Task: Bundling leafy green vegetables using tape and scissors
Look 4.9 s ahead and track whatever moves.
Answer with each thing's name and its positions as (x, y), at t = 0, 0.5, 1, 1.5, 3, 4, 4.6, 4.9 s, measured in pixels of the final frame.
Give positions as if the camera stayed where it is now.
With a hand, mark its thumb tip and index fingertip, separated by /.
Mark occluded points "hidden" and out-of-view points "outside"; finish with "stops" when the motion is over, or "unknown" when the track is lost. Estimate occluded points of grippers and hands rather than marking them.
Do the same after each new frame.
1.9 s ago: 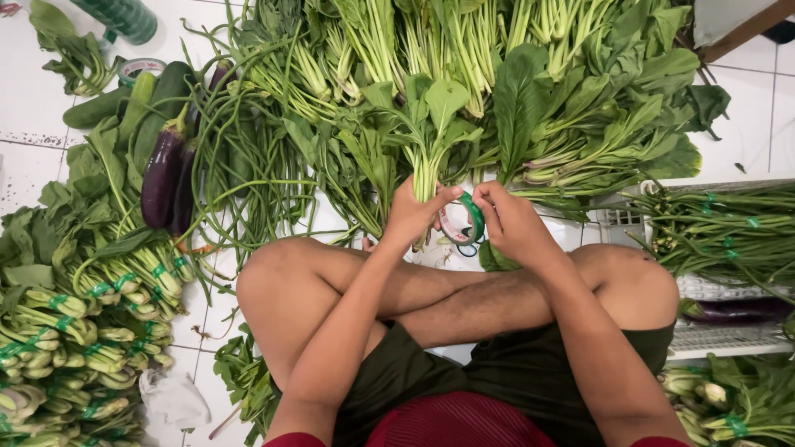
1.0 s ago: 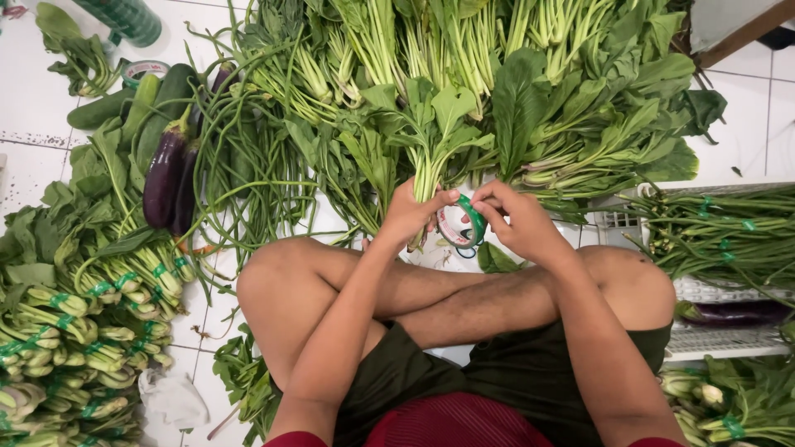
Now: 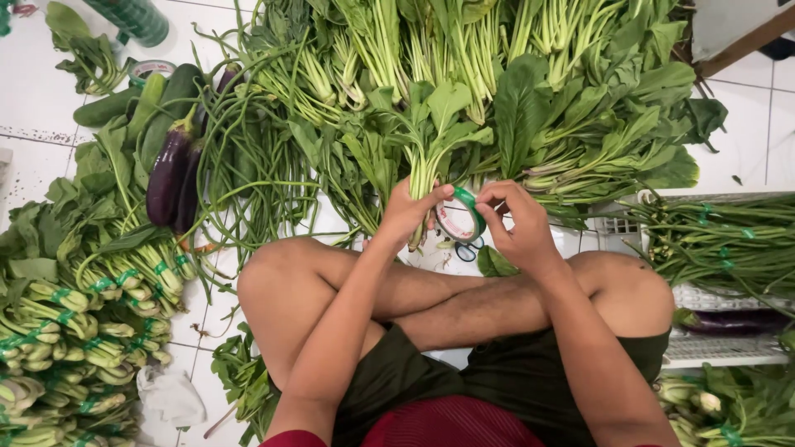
bunch of light green leafy vegetables: (427, 142) (430, 151) (467, 146) (473, 140) (441, 137) (435, 139) stops
roll of green tape: (460, 215) (473, 231) (464, 238) (464, 232) (479, 218) stops
left hand: (452, 187)/(436, 187) (425, 201)/(438, 180) (449, 211)/(454, 173) (448, 228)/(450, 174) (429, 196)/(445, 189) (437, 187)/(446, 184) (439, 186)/(446, 170) (433, 190)/(439, 181)
right hand: (478, 203)/(481, 200) (481, 216)/(480, 214) (460, 217)/(457, 215) (456, 211)/(454, 207) (467, 214)/(474, 219) (465, 217)/(474, 219) (471, 211)/(483, 218) (469, 212)/(480, 219)

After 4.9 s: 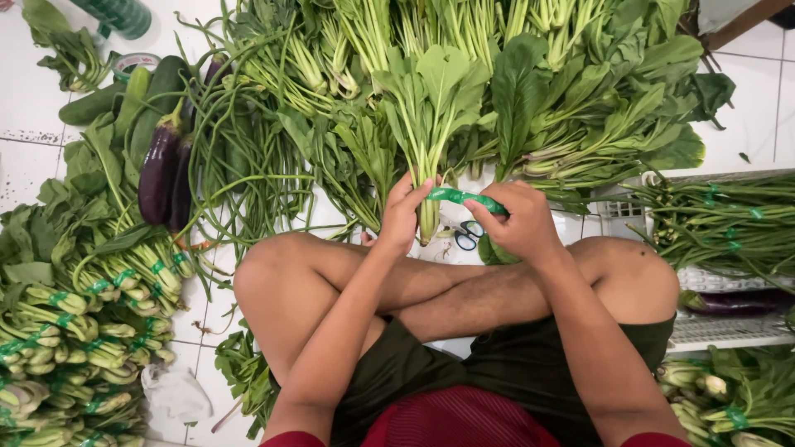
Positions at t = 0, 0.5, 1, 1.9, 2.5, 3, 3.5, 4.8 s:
bunch of light green leafy vegetables: (427, 127) (426, 124) (425, 123) (417, 122) (423, 125) (431, 127) (450, 110) (429, 125)
roll of green tape: (482, 206) (480, 205) (480, 203) (462, 191) (462, 177) (455, 181) (439, 183) (432, 202)
left hand: (430, 180)/(435, 170) (430, 179)/(433, 170) (428, 181)/(436, 165) (423, 178)/(433, 157) (445, 184)/(446, 160) (454, 184)/(452, 162) (454, 201)/(448, 188) (457, 197)/(453, 190)
right hand: (467, 202)/(478, 209) (465, 204)/(476, 208) (465, 200)/(476, 204) (442, 200)/(445, 196) (437, 209)/(450, 185) (448, 206)/(452, 189) (465, 188)/(461, 180) (467, 200)/(466, 161)

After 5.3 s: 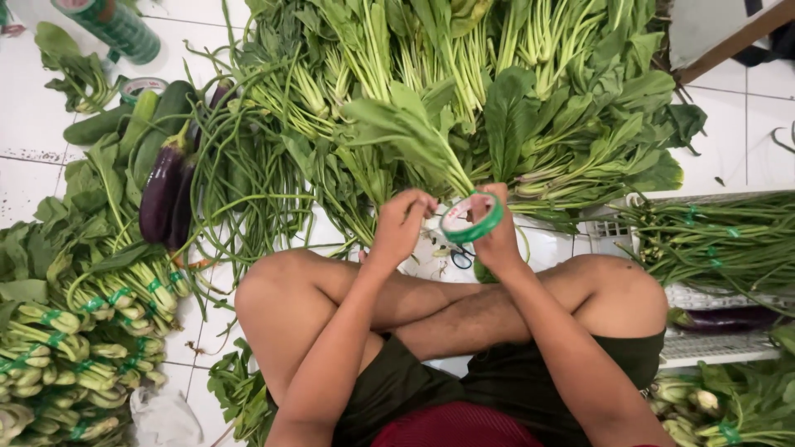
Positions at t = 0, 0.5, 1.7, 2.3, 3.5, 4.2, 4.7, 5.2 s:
bunch of light green leafy vegetables: (429, 147) (428, 138) (427, 136) (424, 152) (401, 155) (377, 124) (388, 128) (390, 129)
roll of green tape: (471, 217) (481, 212) (467, 230) (477, 232) (448, 191) (424, 163) (441, 172) (443, 175)
scissors with blue and black handles: (458, 255) (458, 255) (458, 255) (458, 255) (443, 248) (438, 240) (434, 236) (429, 233)
left hand: (422, 197)/(435, 208) (450, 205)/(461, 193) (433, 199)/(441, 188) (434, 219)/(436, 198) (413, 198)/(418, 193) (393, 179)/(396, 179) (398, 185)/(402, 177) (403, 183)/(408, 173)
right hand: (476, 196)/(476, 198) (477, 198)/(465, 207) (471, 203)/(465, 204) (481, 203)/(473, 208) (456, 248)/(453, 242) (441, 262)/(437, 238) (433, 249)/(427, 238) (425, 244)/(424, 230)

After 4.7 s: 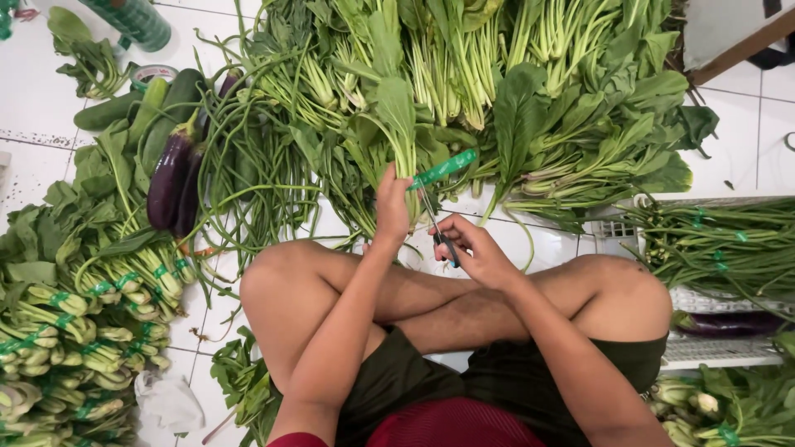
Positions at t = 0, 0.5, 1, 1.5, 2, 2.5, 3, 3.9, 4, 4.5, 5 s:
bunch of light green leafy vegetables: (396, 122) (398, 123) (395, 121) (398, 127) (463, 137) (585, 220) outside outside outside hidden hidden
roll of green tape: (447, 168) (449, 171) (445, 189) stops
scissors with blue and black handles: (439, 231) (433, 228) (430, 227) (448, 213) (456, 226) (453, 218) stops
left hand: (404, 179)/(408, 171) (409, 177)/(414, 167) (404, 176)/(410, 171) (423, 189)/(423, 179) (455, 207)/(448, 189) (531, 290)/(543, 256) (701, 425)/(733, 402) outside outside (517, 275)/(519, 241) (375, 197)/(348, 204)
right hand: (437, 244)/(431, 233) (429, 239)/(428, 225) (426, 239)/(429, 223) (445, 223)/(457, 201) (457, 226)/(454, 219) (540, 262)/(553, 228) (752, 380)/(759, 379) outside outside (583, 280)/(590, 270) (412, 227)/(416, 216)

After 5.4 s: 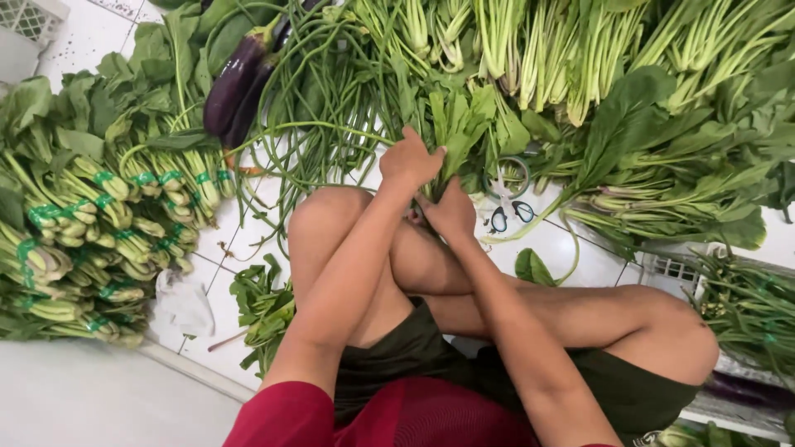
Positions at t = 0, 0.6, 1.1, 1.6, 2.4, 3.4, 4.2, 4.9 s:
roll of green tape: (508, 176) (508, 176) (508, 176) (508, 176) (517, 179) (496, 223) stops
bunch of narrow-leaved greens: (455, 139) (523, 139) (462, 107) (434, 90) (425, 82) (431, 72) (432, 69) (501, 116)
left hand: (447, 151)/(404, 133) (493, 150)/(484, 154) (447, 139)/(441, 116) (444, 121)/(432, 123) (440, 114)/(432, 119) (445, 114)/(437, 108) (449, 112)/(438, 107) (512, 164)/(474, 141)
right hand: (414, 196)/(443, 189) (501, 190)/(508, 186) (489, 201)/(497, 174) (514, 228)/(500, 185) (494, 202)/(504, 187) (484, 175)/(497, 151) (533, 190)/(526, 195) (489, 184)/(506, 166)

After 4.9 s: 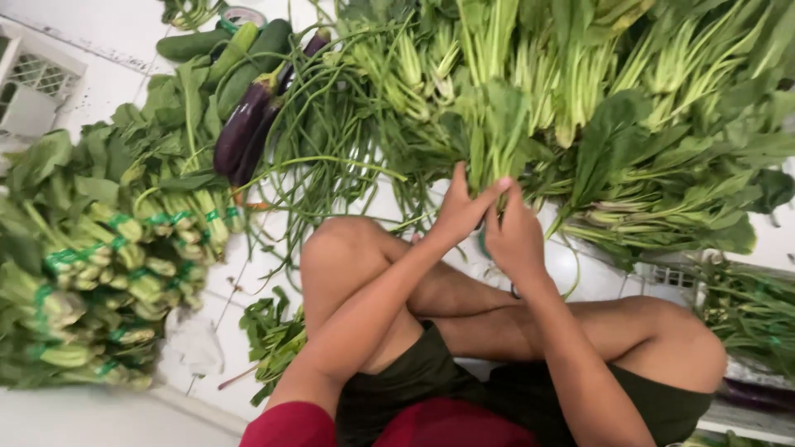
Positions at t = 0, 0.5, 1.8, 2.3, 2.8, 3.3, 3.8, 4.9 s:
roll of green tape: (489, 242) (489, 242) (489, 242) (489, 242) (489, 242) (489, 242) (489, 242) (516, 191)
bunch of narrow-leaved greens: (493, 139) (493, 141) (508, 157) (510, 161) (515, 160) (468, 147) (471, 149) (475, 148)
left hand: (508, 182)/(470, 163) (513, 176)/(492, 163) (524, 212)/(498, 169) (511, 213)/(504, 197) (505, 217)/(499, 197) (480, 191)/(459, 171) (477, 193)/(459, 172) (467, 190)/(434, 170)
right hand: (488, 203)/(502, 185) (492, 209)/(496, 178) (520, 191)/(517, 184) (531, 182)/(516, 202) (537, 182)/(556, 163) (529, 231)/(531, 222) (504, 230)/(513, 225) (532, 202)/(544, 192)

